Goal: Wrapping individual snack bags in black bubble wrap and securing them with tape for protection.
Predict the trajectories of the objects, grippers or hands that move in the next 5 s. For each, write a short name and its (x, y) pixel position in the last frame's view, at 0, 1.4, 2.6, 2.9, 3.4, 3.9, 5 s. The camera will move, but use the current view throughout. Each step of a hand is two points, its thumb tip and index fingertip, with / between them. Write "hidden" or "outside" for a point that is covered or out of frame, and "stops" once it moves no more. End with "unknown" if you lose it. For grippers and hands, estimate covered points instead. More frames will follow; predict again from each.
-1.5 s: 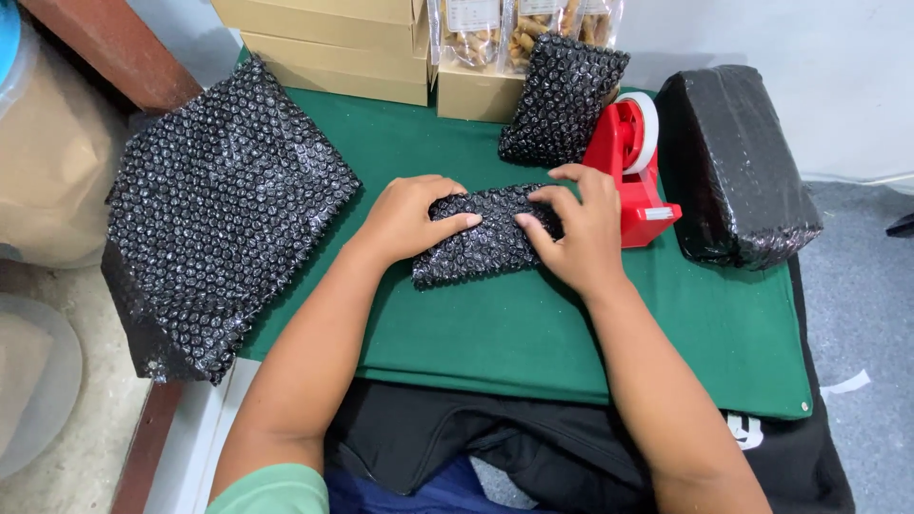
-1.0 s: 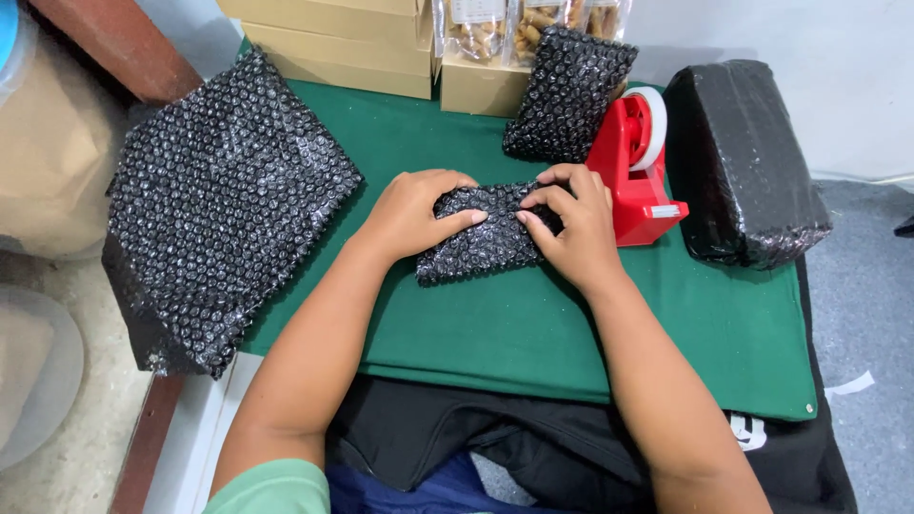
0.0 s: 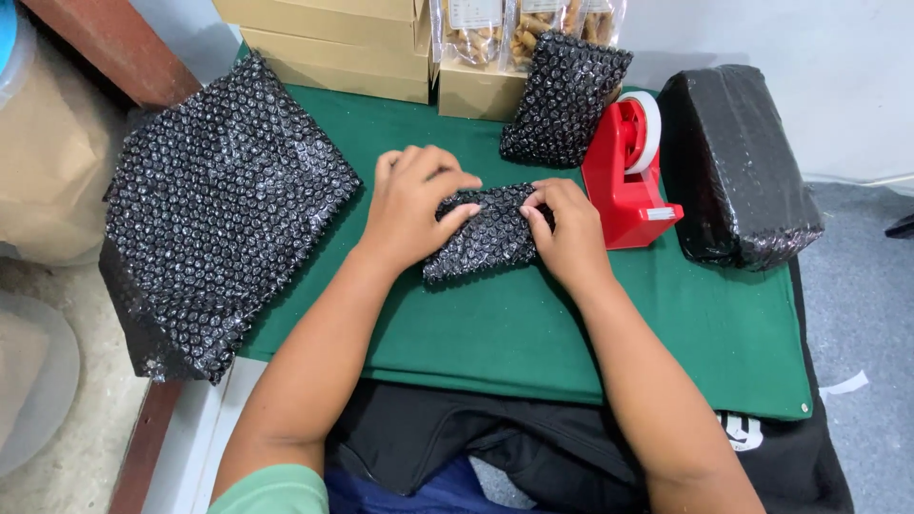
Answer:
black bubble-wrapped snack bag: (487, 233) (488, 232) (507, 249) stops
strip of clear tape: hidden hidden hidden (657, 178) (665, 209) (672, 235) (506, 229)
left hand: (474, 211)/(475, 188) (470, 210)/(461, 187) (484, 236)/(485, 215) stops
right hand: (526, 207)/(533, 209) (502, 248)/(496, 224) (658, 190)/(647, 190) (671, 189)/(666, 185) (674, 227)/(671, 231) (675, 249)/(674, 257) (511, 229)/(530, 244)

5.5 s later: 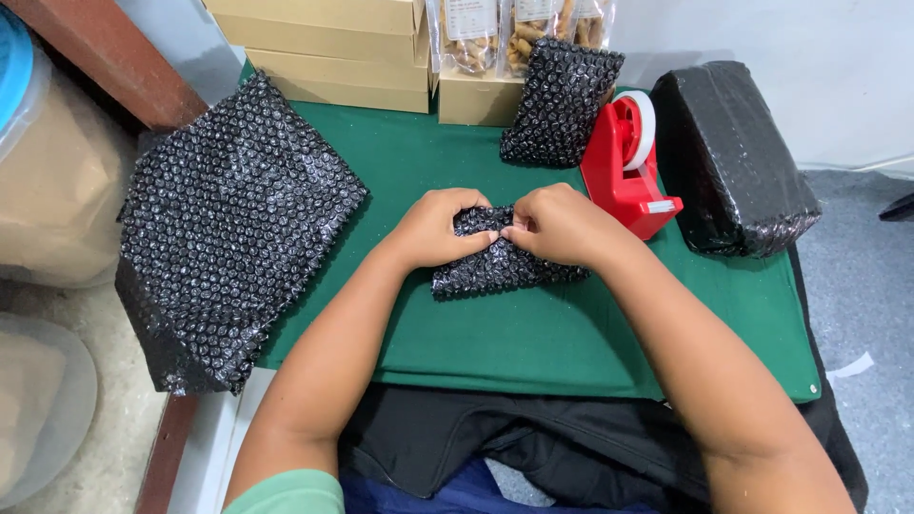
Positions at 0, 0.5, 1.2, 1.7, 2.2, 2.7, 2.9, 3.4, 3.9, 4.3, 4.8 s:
black bubble-wrapped snack bag: (508, 251) (508, 251) (509, 251) (508, 250) (506, 249) (518, 243) (522, 212) (492, 192) (495, 193) (484, 193) (483, 192)
strip of clear tape: (506, 231) (507, 229) (514, 227) (517, 228) (516, 226) (511, 225) (521, 200) (514, 202) (508, 205) stops
left hand: (489, 236)/(491, 216) (488, 236)/(489, 214) (487, 236)/(488, 215) (487, 237)/(488, 217) (483, 236)/(487, 216) (496, 228)/(492, 172) (515, 270)/(505, 195) (499, 221)/(505, 205) (502, 223)/(497, 215) (479, 263)/(474, 248) (472, 252)/(469, 243)
right hand: (513, 231)/(526, 239) (510, 225)/(530, 235) (536, 216)/(547, 241) (543, 221)/(550, 239) (545, 195)/(563, 197) (527, 228)/(528, 210) (533, 193)/(540, 192) (545, 232)/(535, 167) (524, 217)/(519, 210) (508, 250)/(508, 244) (509, 244)/(513, 246)

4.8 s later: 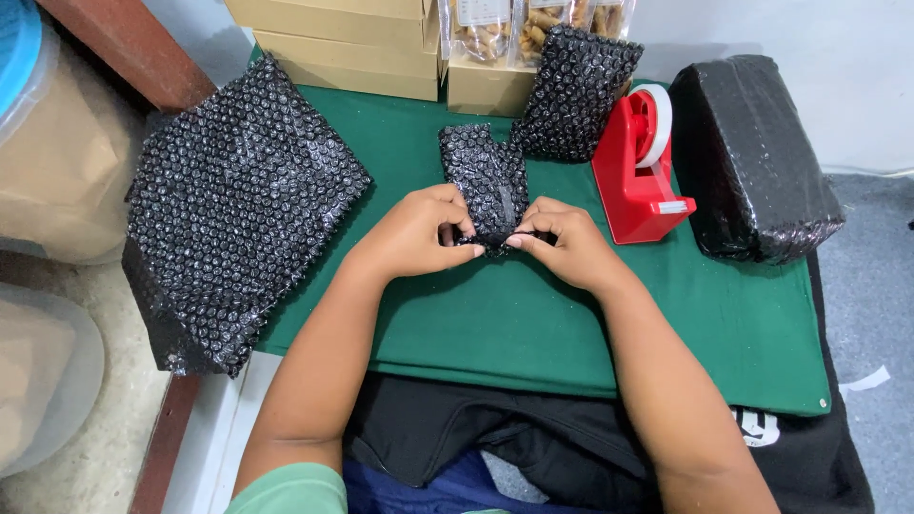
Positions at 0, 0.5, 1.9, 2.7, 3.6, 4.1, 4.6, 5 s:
black bubble-wrapped snack bag: (486, 186) (483, 188) (484, 195) (488, 193) (521, 232) (523, 243) stops
left hand: (472, 246)/(469, 238) (468, 243)/(467, 240) (485, 270)/(483, 252) (481, 248)/(486, 236) (520, 173)/(517, 167) (504, 182)/(523, 168) (499, 185)/(516, 183) (521, 178)/(510, 163)
right hand: (510, 239)/(514, 242) (516, 236)/(520, 240) (510, 264)/(504, 244) (519, 279)/(504, 209) (546, 174)/(542, 161) (554, 189)/(548, 174) (551, 188)/(545, 189) (547, 188)/(539, 192)

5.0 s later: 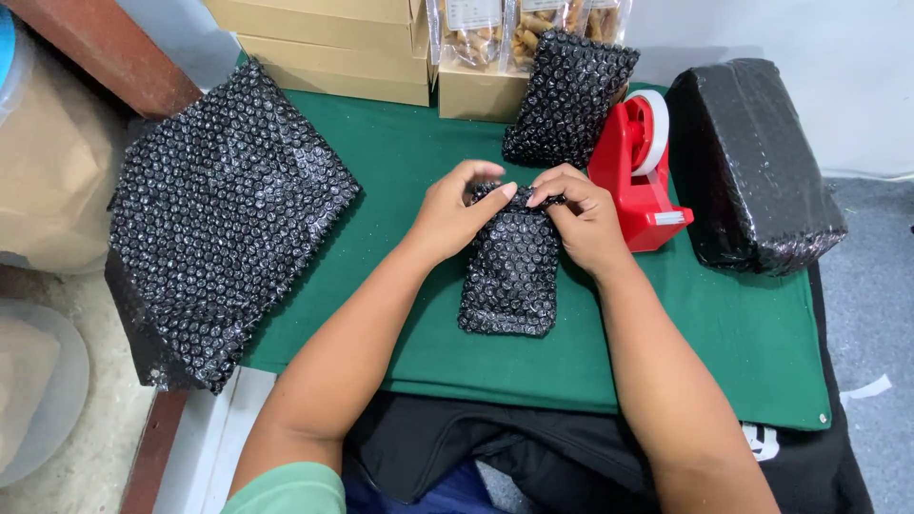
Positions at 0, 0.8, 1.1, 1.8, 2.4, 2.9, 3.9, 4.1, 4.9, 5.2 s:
black bubble-wrapped snack bag: (513, 260) (514, 248) (519, 210) (475, 218) (475, 217) (478, 216) stops
left hand: (511, 188)/(501, 172) (517, 196)/(513, 174) (505, 173)/(523, 147) (465, 296)/(468, 283) (467, 276)/(454, 269) (463, 269)/(452, 262) (468, 254)/(474, 259) (467, 254)/(476, 258) (464, 258)/(473, 260) (461, 257)/(481, 257)
right hand: (539, 198)/(531, 203) (539, 193)/(535, 154) (554, 172)/(554, 148) (513, 282)/(508, 271) (504, 266)/(517, 271) (515, 260)/(524, 264) (518, 253)/(530, 251) (540, 234)/(546, 226) (672, 190)/(664, 196) (689, 217)/(677, 213)

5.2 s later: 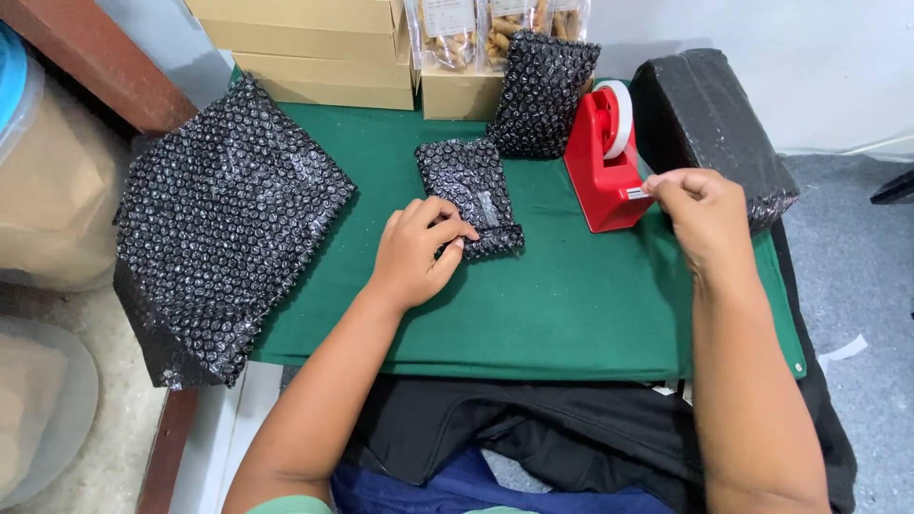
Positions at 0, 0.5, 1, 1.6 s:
strip of clear tape: (638, 171) (650, 211) (596, 234) (467, 243)
right hand: (657, 187)/(646, 185) (668, 232)/(654, 238) (614, 237)/(604, 242) (493, 239)/(497, 248)

